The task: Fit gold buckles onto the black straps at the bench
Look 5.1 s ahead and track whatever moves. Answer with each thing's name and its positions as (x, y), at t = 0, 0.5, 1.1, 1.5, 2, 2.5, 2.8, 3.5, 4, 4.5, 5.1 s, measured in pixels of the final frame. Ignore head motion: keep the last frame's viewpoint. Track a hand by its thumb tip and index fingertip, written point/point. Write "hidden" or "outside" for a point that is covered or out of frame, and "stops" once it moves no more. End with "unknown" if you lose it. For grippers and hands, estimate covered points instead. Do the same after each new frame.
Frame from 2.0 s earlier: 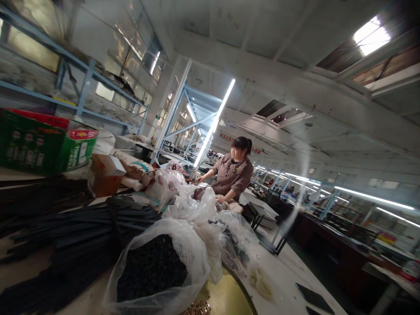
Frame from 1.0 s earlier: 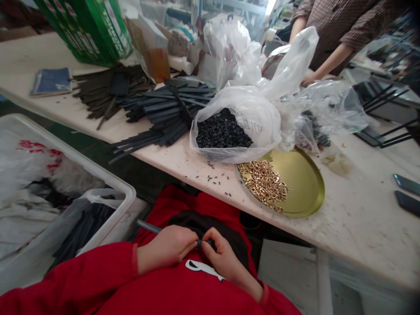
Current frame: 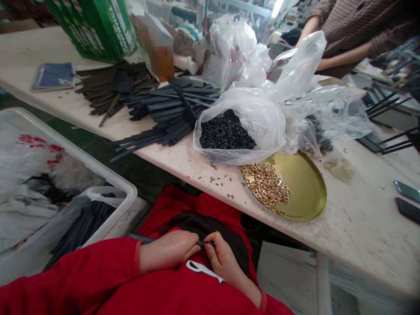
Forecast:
black strap with buckle: (169, 242) (169, 245) (173, 244) (174, 247) (172, 239) (196, 174) (204, 170) stops
black strap: hidden hidden hidden hidden hidden hidden hidden hidden (171, 195) (178, 196) (181, 211)
small black keeper loop: hidden hidden hidden hidden hidden hidden hidden hidden hidden (232, 136) (218, 182)
left hand: (197, 246)/(192, 252) (196, 246)/(189, 254) (195, 245)/(192, 253) (196, 249)/(193, 256) (194, 250)/(193, 256) (206, 168)/(203, 172) (190, 147)/(188, 149) (159, 121)/(160, 122) (195, 168)/(195, 164) (203, 177)/(210, 168) (210, 186)/(205, 197)
right hand: (208, 245)/(205, 245) (207, 247)/(205, 246) (206, 245)/(206, 245) (206, 250)/(203, 239) (201, 253)/(197, 237) (230, 175)/(227, 181) (227, 177)/(230, 170) (216, 196)/(211, 189) (232, 145)/(229, 145) (233, 140)/(232, 139) (221, 184)/(221, 186)

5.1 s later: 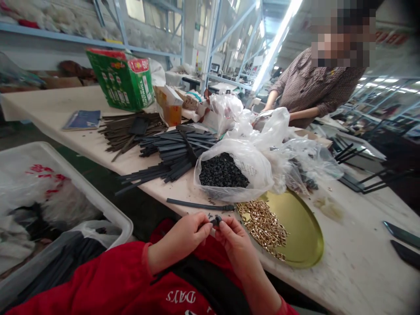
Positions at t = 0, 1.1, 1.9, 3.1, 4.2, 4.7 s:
black strap: (183, 251) (188, 249) (194, 253) (200, 252) (200, 235) (200, 244)
small black keeper loop: (218, 220) (215, 233) hidden (218, 239) hidden hidden
left hand: (211, 225)/(206, 236) (212, 239)/(209, 247) (202, 258)/(200, 263) (218, 246)/(218, 244) (217, 228)/(215, 236) (219, 240)/(214, 246)
right hand: (221, 223)/(221, 225) (217, 235)/(217, 238) (217, 273)/(213, 265) (225, 232)/(220, 238) (277, 213)/(274, 213) (248, 208)/(246, 208)

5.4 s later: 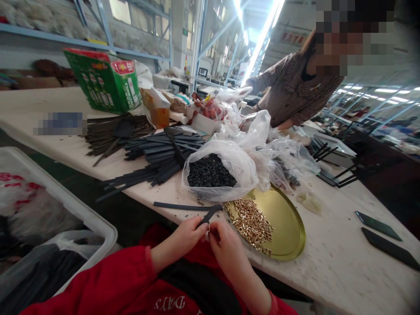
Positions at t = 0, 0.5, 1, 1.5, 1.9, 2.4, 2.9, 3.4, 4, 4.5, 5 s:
black strap: (186, 240) (188, 234) (182, 242) (171, 255) (176, 257) (179, 259) (179, 263) (179, 245) (179, 220) (174, 217) (168, 238)
gold buckle: (207, 233) (210, 228) (215, 229) (216, 237) (204, 244) (200, 246) (198, 249) (201, 238) hidden hidden hidden
small black keeper loop: hidden hidden hidden hidden hidden hidden hidden hidden hidden (206, 197) (195, 223)
left hand: (208, 225)/(206, 233) (209, 225)/(209, 231) (200, 232)/(200, 240) (196, 248)/(195, 260) (203, 252)/(202, 259) (205, 249)/(197, 256) (203, 251)/(196, 258) (203, 241)/(196, 247) (198, 214)/(199, 218) (194, 205)/(195, 211) (191, 222)/(195, 226)
right hand: (214, 233)/(210, 235) (209, 230)/(208, 234) (217, 227)/(215, 224) (219, 236)/(217, 231) (208, 242)/(207, 238) (208, 242)/(206, 245) (208, 244)/(206, 248) (205, 238)/(204, 243) (214, 180)/(213, 179) (208, 192)/(208, 193) (197, 224)/(195, 219)

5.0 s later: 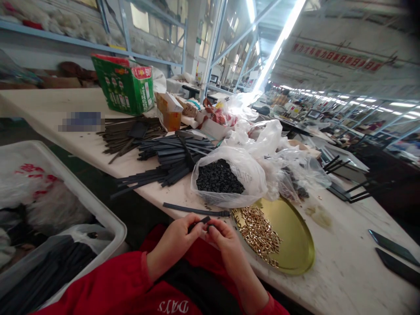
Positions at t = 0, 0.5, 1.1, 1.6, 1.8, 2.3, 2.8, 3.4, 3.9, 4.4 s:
black strap: (180, 240) (182, 250) (184, 251) (180, 255) (180, 260) (183, 262) (177, 264) (174, 278) (175, 283) (174, 285)
small black keeper loop: (206, 227) (209, 238) (212, 244) (211, 247) (211, 253) (209, 253) (207, 262) (201, 273) (201, 279) (204, 286)
left hand: (202, 226)/(206, 230) (205, 241)/(210, 244) (211, 247)/(206, 259) (204, 254)/(200, 266) (204, 258)/(202, 273) (207, 260)/(215, 255) (204, 260)/(201, 253) (199, 282)/(203, 277) (204, 285)/(205, 280) (209, 283)/(203, 283)
right hand: (209, 228)/(206, 223) (215, 235)/(211, 220) (216, 240)/(214, 229) (214, 249)/(215, 251) (213, 254)/(214, 253) (214, 250)/(212, 253) (211, 260)/(207, 259) (206, 268)/(209, 268) (206, 272)/(208, 277) (208, 277)/(210, 284)

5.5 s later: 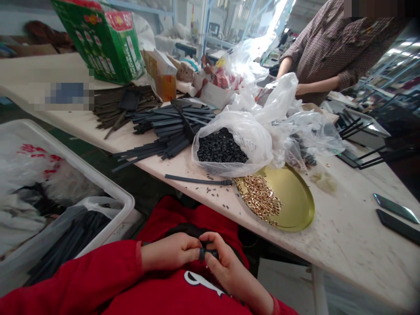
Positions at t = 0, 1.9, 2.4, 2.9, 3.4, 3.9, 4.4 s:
black strap: (177, 250) (192, 173) stops
black strap: hidden hidden hidden (169, 144) (182, 173) (173, 201) (181, 189)
left hand: (204, 256)/(194, 269) (201, 170)/(199, 171) (178, 139)/(176, 139) (173, 140)/(170, 145) (190, 179)/(186, 183) (186, 208)/(189, 207) (197, 181)/(200, 186)
right hand: (204, 256)/(201, 242) (223, 176)/(221, 174) unknown

